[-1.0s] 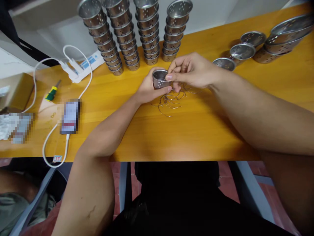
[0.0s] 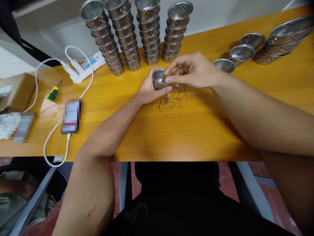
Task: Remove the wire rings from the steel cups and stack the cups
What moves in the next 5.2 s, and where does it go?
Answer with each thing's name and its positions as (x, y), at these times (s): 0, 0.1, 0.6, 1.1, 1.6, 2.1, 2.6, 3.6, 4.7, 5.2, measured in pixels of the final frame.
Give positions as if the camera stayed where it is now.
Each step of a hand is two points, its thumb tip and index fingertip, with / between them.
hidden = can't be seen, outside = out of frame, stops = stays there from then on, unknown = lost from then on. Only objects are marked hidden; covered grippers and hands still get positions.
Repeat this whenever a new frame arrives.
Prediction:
perforated steel cup: (160, 79) (160, 76) (158, 75) (160, 78) (164, 73) (213, 78) (258, 83) (272, 47) (224, 61) (210, 62)
perforated steel cup: (224, 66) (224, 66) (224, 66) (224, 66) (224, 66) (224, 66) (224, 66) (224, 66) (217, 70) (199, 73)
left hand: (169, 90)/(165, 69) (168, 87)/(163, 65) (166, 85)/(161, 61) (169, 90)/(164, 66) (168, 88)/(162, 63) (165, 82)/(163, 65) (161, 82)/(158, 69) (160, 82)/(158, 72) (161, 83)/(158, 72) (171, 88)/(169, 69)
right hand: (164, 84)/(165, 77) (159, 82)/(163, 70) (158, 87)/(157, 80) (160, 91)/(160, 85) (166, 85)/(168, 79) unknown

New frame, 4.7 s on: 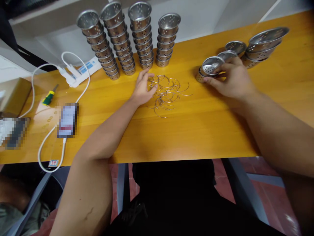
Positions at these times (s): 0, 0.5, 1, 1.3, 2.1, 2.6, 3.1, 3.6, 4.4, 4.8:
perforated steel cup: (212, 66) (198, 67) (178, 74) (188, 67) (172, 84) (238, 43) stops
perforated steel cup: (205, 74) (187, 77) (164, 87) (163, 85) (164, 88) (229, 54) (229, 55) stops
left hand: (156, 86)/(153, 76) (165, 91)/(163, 74) (170, 96)/(168, 74) (167, 95)/(164, 70) (171, 101)/(168, 72) (164, 94)/(164, 75) (165, 94)/(165, 79) (164, 94)/(165, 79) (161, 89)/(163, 78) (161, 88)/(162, 77)
right hand: (204, 82)/(207, 75) (189, 84)/(196, 81) (177, 86)/(180, 88) (180, 85)/(184, 80) (165, 98)/(170, 88) (223, 64)/(229, 51) unknown

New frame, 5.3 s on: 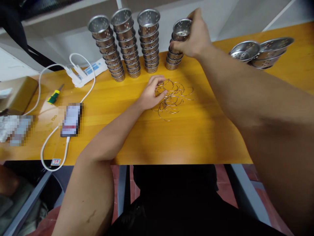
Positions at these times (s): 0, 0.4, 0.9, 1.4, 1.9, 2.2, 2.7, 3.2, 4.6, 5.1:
short stack of steel cups: (181, 35) (185, 33) (176, 54) (191, 58) (186, 61) (176, 65) (178, 62) stops
perforated steel cup: (175, 54) (176, 57) (166, 71) (158, 73) (157, 73) (157, 70) (158, 69) (168, 73) (196, 78) (200, 79)
perforated steel cup: (173, 60) (173, 65) (161, 78) (156, 81) (155, 81) (155, 79) (155, 78) (160, 86) (141, 75) (138, 70)
perforated steel cup: (171, 66) (170, 71) (157, 86) (155, 86) (155, 87) (155, 84) (155, 84) (157, 94) (144, 86) (145, 84)
left hand: (164, 92)/(166, 80) (165, 88)/(157, 66) (165, 89)/(160, 77) (161, 84)/(155, 69) (163, 83)/(155, 73) (162, 82)/(156, 68) (163, 84)/(155, 71) (167, 91)/(165, 83) (150, 81)/(138, 70) (147, 76)/(133, 60)
right hand: (175, 50)/(185, 21) (179, 52)/(187, 20) (164, 65)/(173, 45) (181, 71)/(194, 51) (176, 72)/(186, 54) (176, 80)/(179, 55) (159, 75)/(159, 56) (155, 77)/(159, 72) (178, 80)/(187, 81) (164, 96)/(164, 96)

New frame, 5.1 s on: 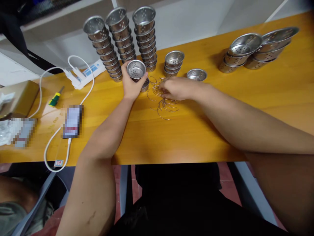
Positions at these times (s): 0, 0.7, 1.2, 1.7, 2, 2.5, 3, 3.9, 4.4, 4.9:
perforated steel cup: (136, 70) (147, 74) (147, 74) (148, 75) (150, 77) (153, 78) (154, 79) (153, 76) (150, 74) (151, 75)
thin wire ring: hidden (166, 82) (165, 72) (160, 68) (158, 70) (159, 72) (158, 81) hidden hidden hidden
left hand: (145, 75)/(130, 60) (158, 81)/(144, 64) (157, 80)/(145, 62) (161, 80)/(147, 65) (164, 82)/(151, 67) (166, 87)/(153, 68) (157, 89)/(156, 70) (158, 84)/(150, 63) (156, 81)/(146, 60) (155, 85)/(147, 62)
right hand: (163, 95)/(163, 95) (174, 88)/(168, 88) (174, 72)/(168, 74) (161, 74)/(156, 72) (157, 74)/(152, 72) (157, 76)/(151, 70) (162, 85)/(162, 82) (151, 84)/(154, 68) (150, 88)/(148, 78) (148, 92)/(146, 78)

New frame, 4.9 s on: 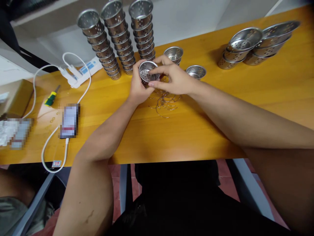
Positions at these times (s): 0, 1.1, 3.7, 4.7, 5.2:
perforated steel cup: (195, 73) (195, 73) (195, 73) (154, 75) (152, 74)
perforated steel cup: (149, 72) hidden (248, 78) stops
left hand: (153, 83)/(144, 59) (155, 80)/(151, 62) (155, 80)/(152, 69) (160, 88)/(152, 64) (160, 81)/(151, 63)

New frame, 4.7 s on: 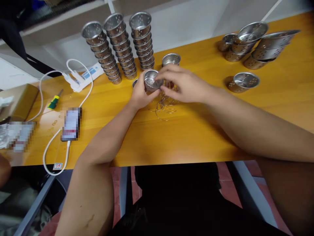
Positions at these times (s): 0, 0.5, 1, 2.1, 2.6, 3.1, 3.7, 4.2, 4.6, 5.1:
perforated steel cup: (153, 81) (152, 79) (152, 80) (152, 80) (155, 80) (154, 81) (157, 84) (158, 85) (158, 85) (157, 88)
thin wire ring: hidden hidden hidden (169, 80) (166, 73) (162, 74) (161, 77) (161, 78) (159, 78) (158, 81)
left hand: (159, 91)/(152, 69) (160, 86)/(151, 68) (158, 88)/(151, 69) (157, 89)/(149, 69) (159, 89)/(152, 69) (160, 90)/(150, 66) (162, 94)/(155, 70) (162, 97)/(157, 73) (162, 98)/(157, 73) (164, 99)/(159, 78)
right hand: (159, 88)/(151, 84) (170, 92)/(169, 95) unknown

